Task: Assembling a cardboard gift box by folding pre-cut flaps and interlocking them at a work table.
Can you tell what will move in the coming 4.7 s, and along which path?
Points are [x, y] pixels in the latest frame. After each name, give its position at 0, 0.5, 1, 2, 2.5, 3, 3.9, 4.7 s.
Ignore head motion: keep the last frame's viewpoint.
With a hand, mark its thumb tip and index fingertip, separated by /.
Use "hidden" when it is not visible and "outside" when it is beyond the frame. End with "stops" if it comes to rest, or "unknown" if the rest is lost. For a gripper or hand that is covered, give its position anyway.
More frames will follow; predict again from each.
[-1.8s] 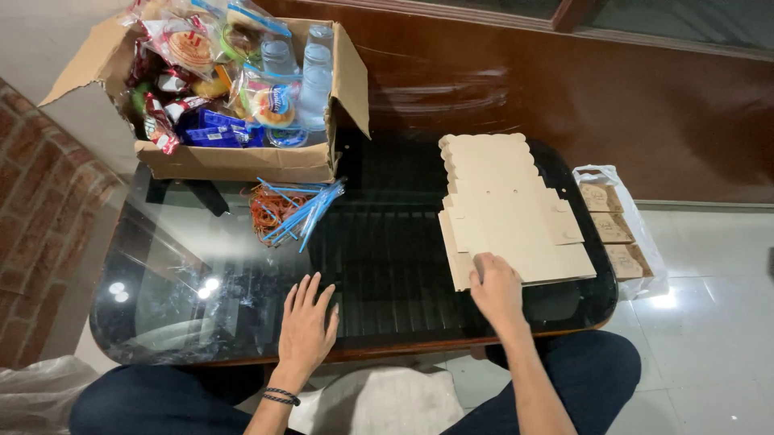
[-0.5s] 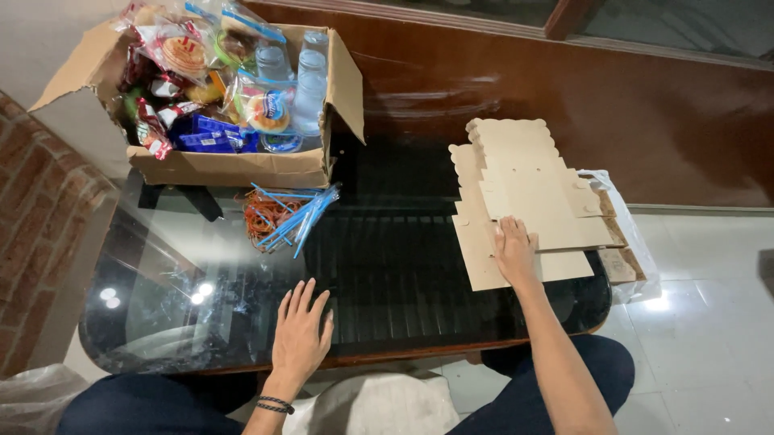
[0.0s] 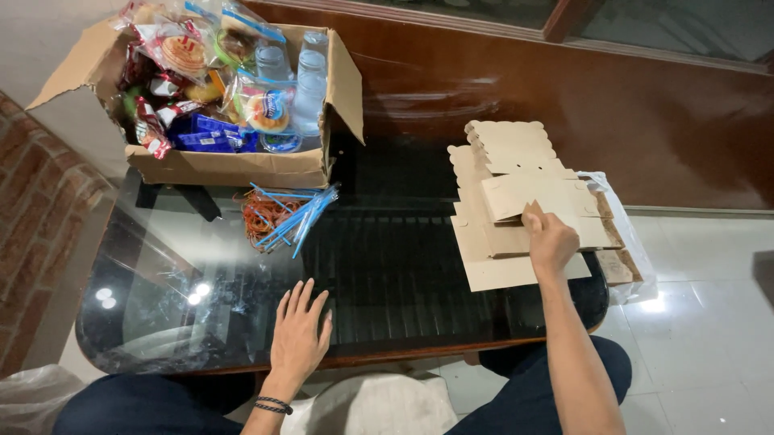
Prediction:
single scalloped cardboard box blank: [530, 179] [534, 168] [420, 209] [391, 257] stops
stack of flat cardboard box blanks: [532, 197] [532, 197] [532, 197] [532, 197] [532, 197] [530, 189] [534, 186] [521, 209]
left hand: [329, 315]/[326, 292] [329, 316]/[326, 292] [330, 315]/[325, 290] [346, 320]/[338, 292] stops
right hand: [529, 213]/[538, 229] [577, 196]/[568, 221] [400, 264]/[407, 279] [463, 255]/[488, 224] [477, 257]/[499, 222] [492, 257]/[497, 222] [519, 234]/[522, 219] [470, 269]/[481, 243]

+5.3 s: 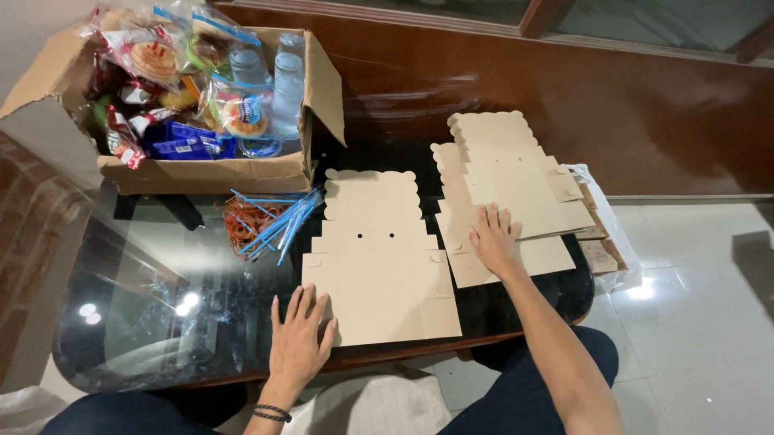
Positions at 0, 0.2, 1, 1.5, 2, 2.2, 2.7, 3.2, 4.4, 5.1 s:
stack of flat cardboard box blanks: [515, 178] [514, 178] [514, 178] [515, 177] [514, 177] [516, 177] [544, 147] [501, 206] [501, 201] [511, 174]
right hand: [471, 231]/[481, 206] [497, 225]/[486, 201] [496, 232]/[499, 220] [482, 237]/[485, 229] [490, 221]/[489, 212] [498, 234]/[501, 213] [568, 182]/[566, 167] [474, 257]/[473, 244] [468, 276]/[468, 248] [474, 241]/[475, 216]

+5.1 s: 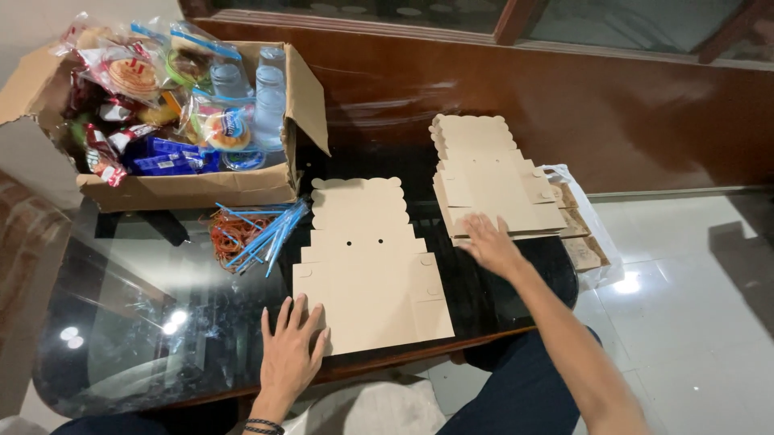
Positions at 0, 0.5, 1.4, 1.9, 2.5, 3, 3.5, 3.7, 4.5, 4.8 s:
left hand: [325, 333]/[319, 309] [335, 328]/[285, 298] [331, 310]/[303, 289] [316, 333]/[270, 325] [328, 329]/[280, 309] [326, 331]/[288, 320] [326, 328]/[289, 319] [325, 327]/[290, 317] [331, 326]/[307, 305] [328, 324]/[308, 304]
right hand: [461, 244]/[461, 220] [414, 309]/[442, 290] [423, 285]/[427, 288] [408, 313]/[446, 289] [400, 319]/[437, 287] [401, 320]/[436, 297] [413, 306]/[435, 292] [418, 301]/[439, 287] [407, 306]/[406, 289] [410, 306]/[411, 291]

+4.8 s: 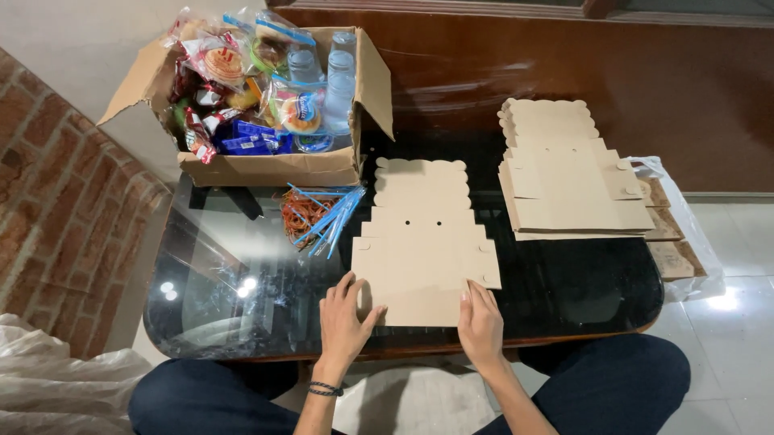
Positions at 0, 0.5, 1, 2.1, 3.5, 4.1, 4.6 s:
single scalloped cardboard box blank: [422, 244] [419, 241] [418, 239] [424, 237] [419, 227] stops
left hand: [382, 305]/[364, 284] [369, 300]/[353, 296] [376, 303]/[360, 290] [396, 320]/[386, 349] [375, 302]/[374, 277] [379, 301]/[378, 278] [400, 306]/[387, 276]
right hand: [465, 296]/[466, 280] [454, 298]/[458, 274] [467, 293]/[465, 273] [509, 282]/[500, 268] [452, 298]/[446, 272] [457, 290]/[458, 270] [439, 301]/[449, 271]

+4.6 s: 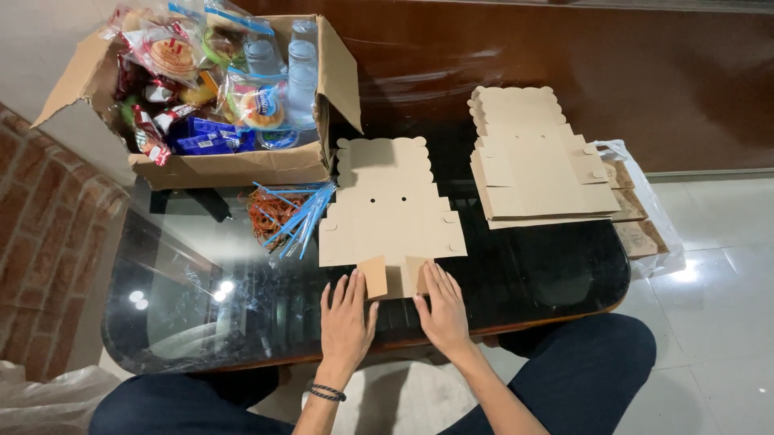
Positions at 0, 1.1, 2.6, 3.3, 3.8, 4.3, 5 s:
single scalloped cardboard box blank: [389, 221] [389, 227] [394, 234] stops
left hand: [377, 303]/[363, 273] [377, 308]/[367, 304] [375, 319]/[331, 263] [371, 282]/[321, 258] [374, 296]/[351, 268] [378, 302]/[354, 253] [380, 305]/[359, 244]
right hand: [416, 294]/[426, 264] [420, 298]/[422, 296] [418, 296]/[450, 257] [417, 299]/[448, 260] [414, 300]/[446, 258] [410, 307]/[431, 247] [411, 311]/[425, 238]

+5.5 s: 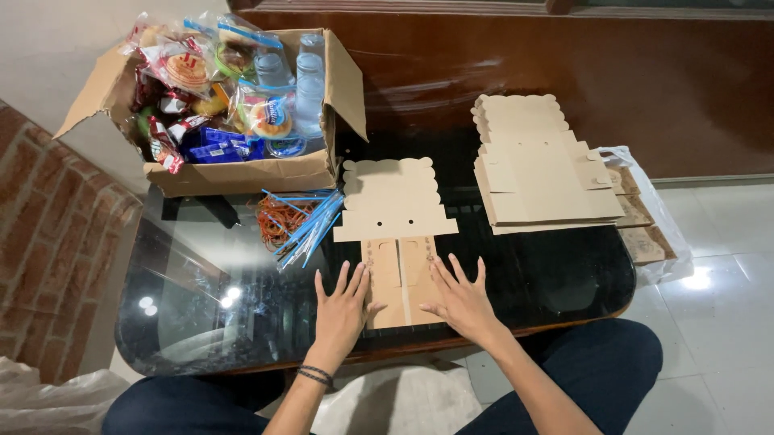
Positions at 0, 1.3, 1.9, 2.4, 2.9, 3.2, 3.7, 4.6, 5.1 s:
single scalloped cardboard box blank: [395, 243] [405, 266] [407, 263] [401, 268] [401, 284] [402, 285] [398, 283] stops
left hand: [382, 303]/[369, 271] [333, 243]/[328, 220] [318, 238]/[315, 221] [341, 282]/[337, 272] [391, 306]/[332, 273] [394, 308]/[336, 279] [387, 308]/[341, 259] [388, 312]/[366, 254] [385, 308]/[365, 279]
right hand: [418, 305]/[431, 269] [440, 295]/[428, 272] [440, 288]/[429, 267] [432, 289]/[473, 247] [429, 309]/[463, 261] [429, 309]/[469, 253] [420, 308]/[446, 258] [424, 314]/[425, 253] [424, 308]/[428, 280]

